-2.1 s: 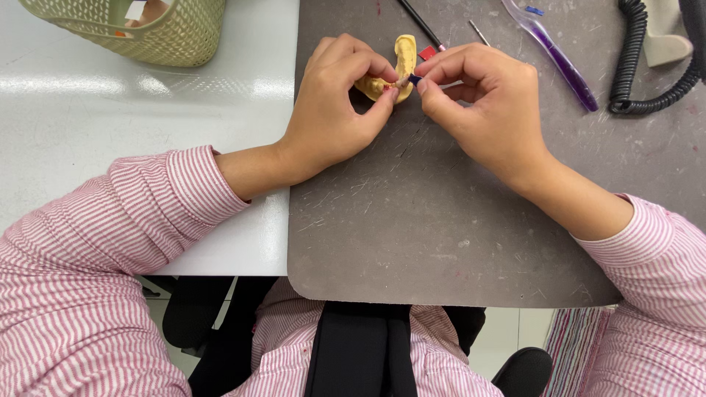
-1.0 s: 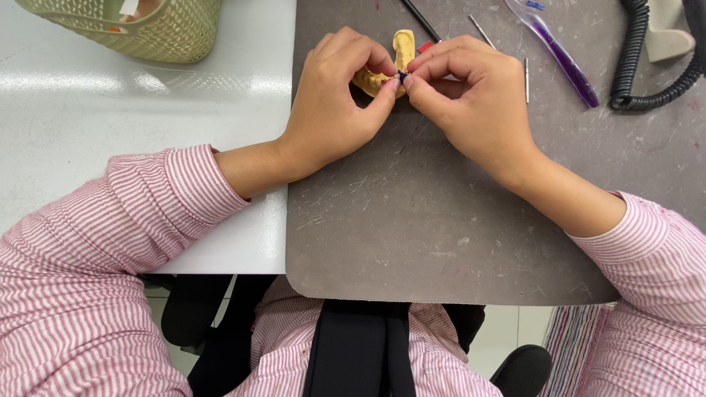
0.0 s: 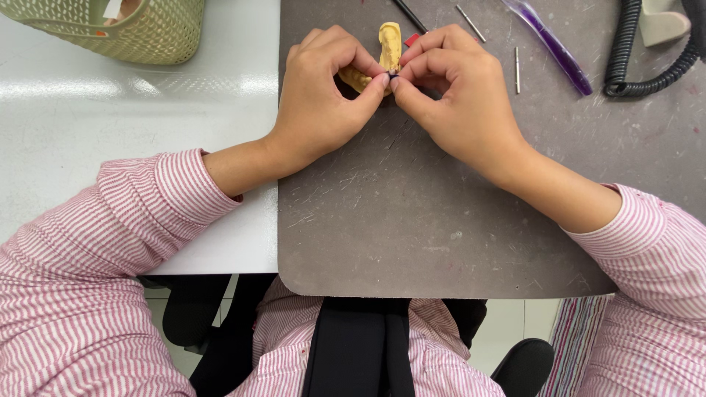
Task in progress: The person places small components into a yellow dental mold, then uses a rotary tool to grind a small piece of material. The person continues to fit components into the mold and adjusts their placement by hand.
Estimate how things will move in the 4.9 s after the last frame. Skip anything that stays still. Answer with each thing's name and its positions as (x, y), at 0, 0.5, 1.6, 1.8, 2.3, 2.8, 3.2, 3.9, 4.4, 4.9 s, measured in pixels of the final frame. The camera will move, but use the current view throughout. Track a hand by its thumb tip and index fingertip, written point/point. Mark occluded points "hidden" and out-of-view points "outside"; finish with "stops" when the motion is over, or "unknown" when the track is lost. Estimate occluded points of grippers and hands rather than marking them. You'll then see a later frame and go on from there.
small dark blue paper piece: (393, 76) (396, 66) (390, 73) (391, 73) (394, 75) (394, 81) (402, 64) (387, 69) (446, 25) (434, 40)
left hand: (382, 80)/(369, 84) (382, 79)/(368, 80) (381, 81)/(366, 83) (382, 80)/(367, 82) (382, 82)/(371, 81) (382, 80)/(371, 80) (379, 82)/(372, 82) (373, 81)/(365, 78) (385, 55)/(379, 48) (372, 67)/(366, 62)
right hand: (400, 85)/(401, 82) (405, 74)/(404, 71) (396, 81)/(398, 79) (398, 81)/(400, 76) (398, 84)/(402, 80) (399, 89)/(404, 85) (410, 70)/(411, 65) (395, 75)/(398, 73) (447, 47)/(448, 40) (435, 63)/(434, 55)

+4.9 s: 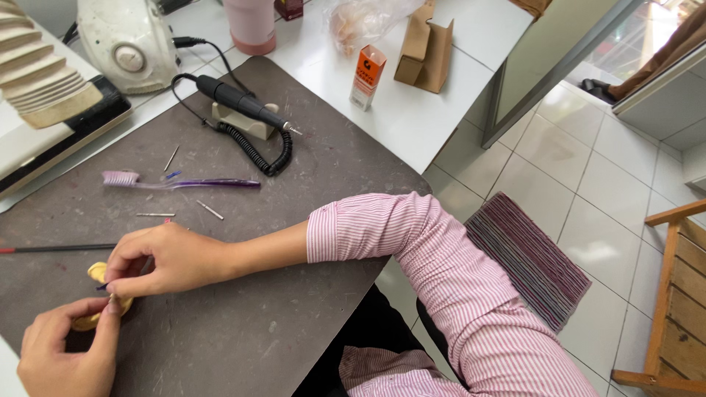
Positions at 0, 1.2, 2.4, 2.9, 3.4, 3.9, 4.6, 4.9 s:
small dark blue paper piece: (103, 287) (102, 300) (104, 302) (108, 301) (109, 297) (108, 299) (103, 305) (92, 309)
left hand: (110, 318)/(102, 321) (92, 319)/(83, 319) (96, 314)/(87, 322) (96, 314)/(90, 320) (98, 316)/(89, 322) (95, 317)/(85, 322) (90, 321)/(85, 325) (82, 321)/(80, 327)
right hand: (116, 295)/(117, 289) (109, 297)/(114, 296) (109, 302)/(117, 300) (114, 303)/(121, 298) (118, 296)/(120, 295) (117, 298)/(118, 297) (113, 304)/(114, 301) (105, 307)/(99, 301)

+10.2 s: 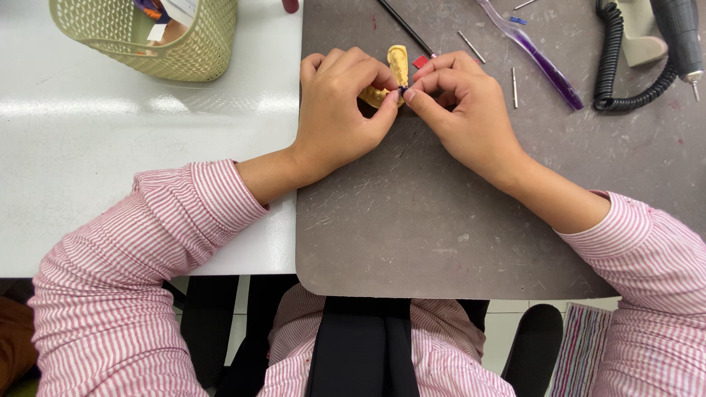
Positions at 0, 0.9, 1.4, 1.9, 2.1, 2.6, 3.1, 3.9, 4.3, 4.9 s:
black rotary tool with coiled cord: (678, 28) (678, 28) (678, 28) (678, 28) (678, 28) (678, 28) (678, 28) (678, 28) (678, 28) outside
left hand: (393, 95)/(388, 95) (394, 92)/(388, 90) (395, 91)/(389, 89) (396, 90)/(390, 88) (398, 90)/(392, 88) (396, 91)/(388, 91) (394, 94)/(388, 91) (383, 108)/(381, 98) (416, 179)/(422, 169) (415, 174)/(418, 161)
right hand: (411, 95)/(412, 94) (410, 92)/(406, 93) (413, 90)/(411, 91) (413, 89)/(411, 91) (413, 89)/(414, 91) (410, 99)/(414, 97) (469, 50)/(477, 47) outside (558, 36)/(573, 23) outside

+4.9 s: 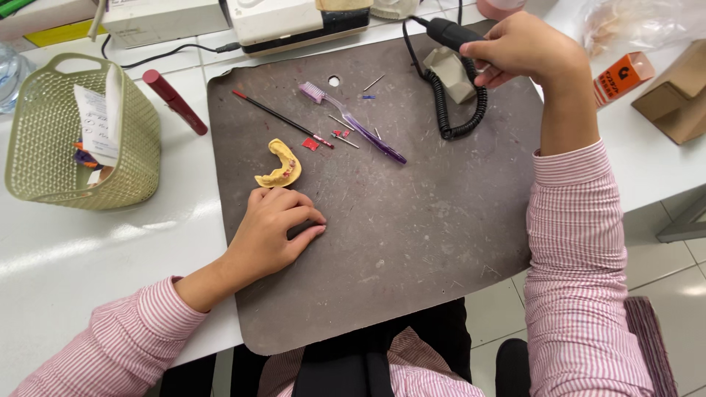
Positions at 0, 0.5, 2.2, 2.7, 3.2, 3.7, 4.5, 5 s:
small metal dental crown: hidden hidden hidden hidden (322, 258) (314, 267) (307, 265) (308, 262)
black rotary tool with coiled cord: (469, 42) (514, 17) hidden (410, 298) (375, 350) (353, 344) (354, 334) (353, 335)
left hand: (319, 233)/(317, 223) (299, 272)/(294, 263) (292, 258)/(297, 251) (304, 268)/(310, 258) (311, 264)/(321, 259) (306, 267)/(318, 266) (301, 268)/(312, 266) (300, 266)/(311, 265)
right hand: (467, 50)/(480, 58) outside unknown

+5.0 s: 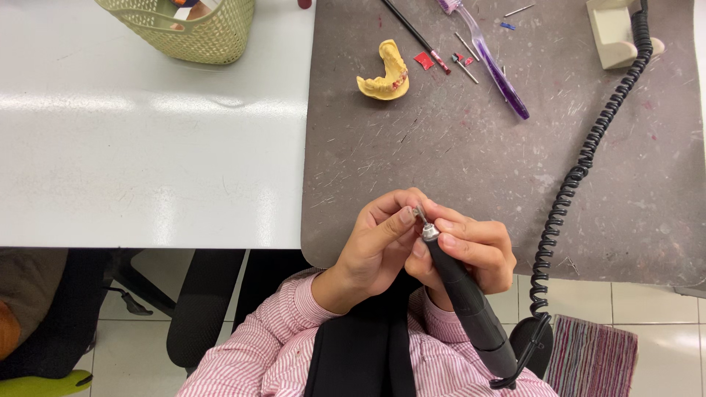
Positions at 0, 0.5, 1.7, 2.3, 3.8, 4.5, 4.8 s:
black rotary tool with coiled cord: (471, 305) (474, 305) (483, 300) (496, 297) stops
left hand: (407, 211)/(419, 213) (407, 211)/(414, 215) (405, 218)/(408, 216) (408, 222)/(408, 220) (405, 225)/(404, 218) (405, 223)/(401, 216) unknown
right hand: (413, 238)/(444, 238) (413, 237)/(443, 237) (420, 236)/(446, 231) (428, 240)/(452, 227) stops

